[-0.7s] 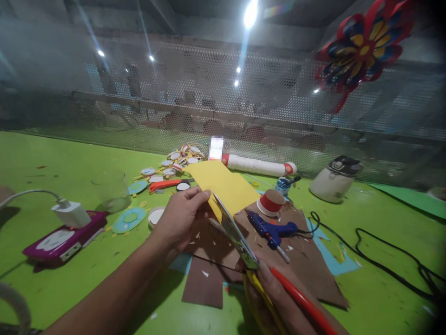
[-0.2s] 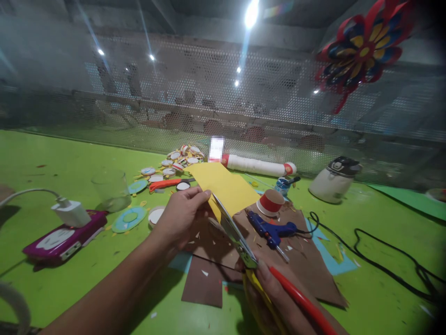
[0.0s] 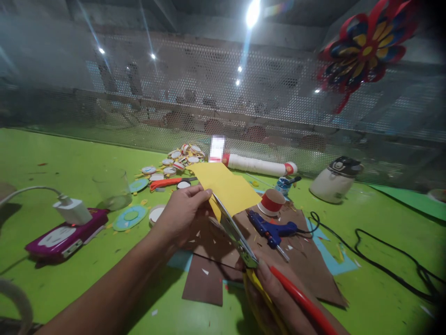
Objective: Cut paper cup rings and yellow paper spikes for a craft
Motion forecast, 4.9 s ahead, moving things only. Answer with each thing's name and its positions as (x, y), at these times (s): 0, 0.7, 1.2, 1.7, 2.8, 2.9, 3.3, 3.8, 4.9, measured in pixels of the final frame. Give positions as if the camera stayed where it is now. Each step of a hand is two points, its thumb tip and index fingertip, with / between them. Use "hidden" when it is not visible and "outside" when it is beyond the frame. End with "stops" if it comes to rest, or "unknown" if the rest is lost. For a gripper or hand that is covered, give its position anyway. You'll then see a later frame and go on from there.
yellow paper sheet: (226, 188) (229, 188) (227, 181) (225, 185) (226, 189) (226, 190) (227, 191) (228, 192) (231, 197)
left hand: (219, 192)/(218, 197) (218, 189)/(218, 196) (215, 187)/(211, 199) (225, 207)/(225, 192) (226, 215)/(229, 194) (225, 215)/(229, 194) (224, 216)/(228, 195) (222, 216)/(227, 197) (221, 217)/(226, 200)

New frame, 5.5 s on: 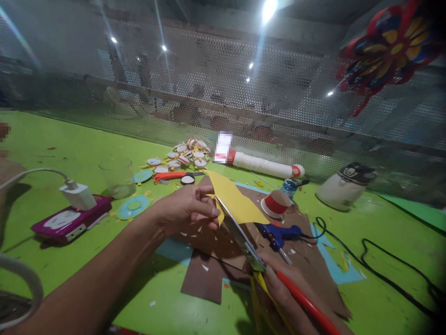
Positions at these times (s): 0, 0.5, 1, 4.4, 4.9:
yellow paper sheet: (235, 199) (235, 199) (234, 198) (237, 196) (237, 185)
left hand: (223, 217)/(232, 198) (223, 218)/(232, 198) (224, 218)/(231, 198) (223, 203)/(225, 194) (225, 201)/(226, 193)
right hand: (261, 267)/(250, 287) (261, 272)/(251, 288) (254, 274)/(247, 284) (249, 268)/(243, 260) (252, 263)/(239, 257)

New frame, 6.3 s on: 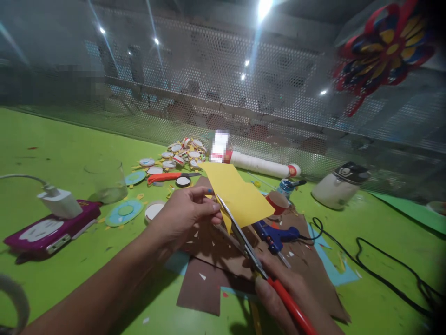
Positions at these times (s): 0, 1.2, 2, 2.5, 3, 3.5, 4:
yellow paper sheet: (237, 195) (238, 194) (232, 188) (223, 190) stops
left hand: (222, 208)/(225, 195) (223, 208)/(224, 197) (223, 209)/(227, 200) (212, 193)/(216, 196) (212, 194)/(215, 200) (213, 195)/(218, 199) (211, 195)/(214, 196)
right hand: (254, 276)/(241, 275) (253, 267)/(239, 274) (251, 272)/(240, 270) (250, 278)/(240, 279) (252, 275)/(243, 283) (252, 278)/(248, 292) (257, 272)/(248, 285)

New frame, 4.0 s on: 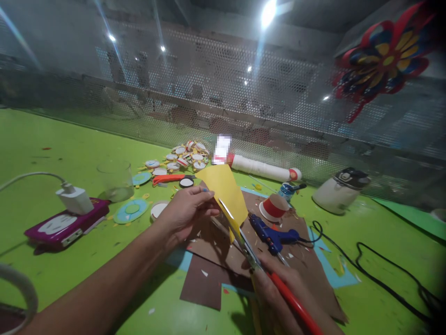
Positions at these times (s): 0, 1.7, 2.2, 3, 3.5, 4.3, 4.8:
scissors with red and yellow handles: (256, 265) (259, 265) (256, 265) (255, 261) (254, 258) (252, 254) (252, 254)
yellow paper sheet: (226, 194) (240, 194) (236, 187) (239, 189) stops
left hand: (214, 196)/(217, 197) (222, 199)/(222, 199) (225, 206)/(227, 201) (225, 207)/(227, 197) (226, 208)/(227, 197) (229, 212)/(228, 200) (232, 212)/(229, 198)
right hand: (256, 267)/(248, 281) (254, 266)/(243, 272) (246, 271)/(241, 269) (254, 260)/(242, 268) (256, 265)/(241, 268) (256, 257)/(237, 258) unknown

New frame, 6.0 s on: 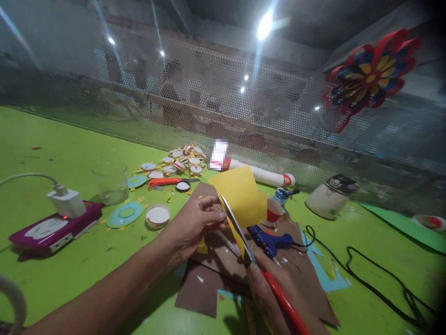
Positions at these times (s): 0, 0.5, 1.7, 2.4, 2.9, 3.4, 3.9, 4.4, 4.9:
scissors with red and yellow handles: (251, 258) (251, 259) (250, 255) (261, 249) (273, 232) (276, 235) (275, 225) (291, 222) (283, 224)
yellow paper sheet: (240, 195) (243, 199) (237, 202) (228, 218) (220, 210) stops
narrow pointed yellow paper strip: hidden hidden hidden (221, 208) (235, 212) (240, 217) (239, 234) (243, 225) (247, 231)
left hand: (234, 217)/(230, 205) (232, 217)/(229, 206) (231, 219)/(227, 212) (215, 207)/(215, 202) (217, 203)/(218, 201) (225, 213)/(226, 211) (236, 222)/(242, 210) (241, 234)/(245, 229) (249, 238)/(247, 247)
right hand: (247, 266)/(238, 273) (249, 265)/(242, 275) (252, 258)/(240, 267) (256, 265)/(248, 251) (261, 242)/(258, 228) (254, 238)/(265, 209) (253, 237)/(256, 215) (263, 234)/(270, 206) (257, 239)/(263, 209)

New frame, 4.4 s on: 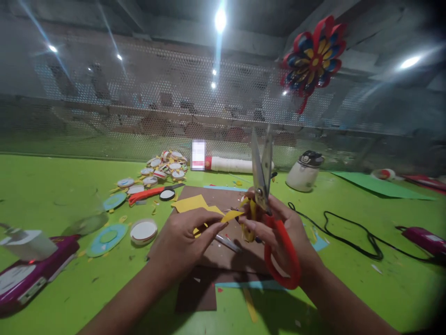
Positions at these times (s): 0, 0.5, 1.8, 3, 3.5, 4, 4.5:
scissors with red and yellow handles: (264, 205) (258, 208) (253, 205) (258, 201) (244, 204) (248, 210) (241, 224)
narrow pointed yellow paper strip: (224, 219) (228, 223) (229, 252) (241, 244) (224, 255) (209, 234) (209, 234)
left hand: (224, 227)/(226, 222) (231, 229)/(231, 238) (241, 253)/(227, 244) (225, 229)/(225, 241) (234, 237)/(222, 245) (216, 214)/(209, 220) (213, 208)/(211, 223)
right hand: (243, 222)/(245, 195) (237, 228)/(239, 199) (237, 224)/(234, 200) (247, 215)/(241, 198) (232, 221)/(228, 204) (249, 218)/(239, 220) (243, 245)/(231, 228)

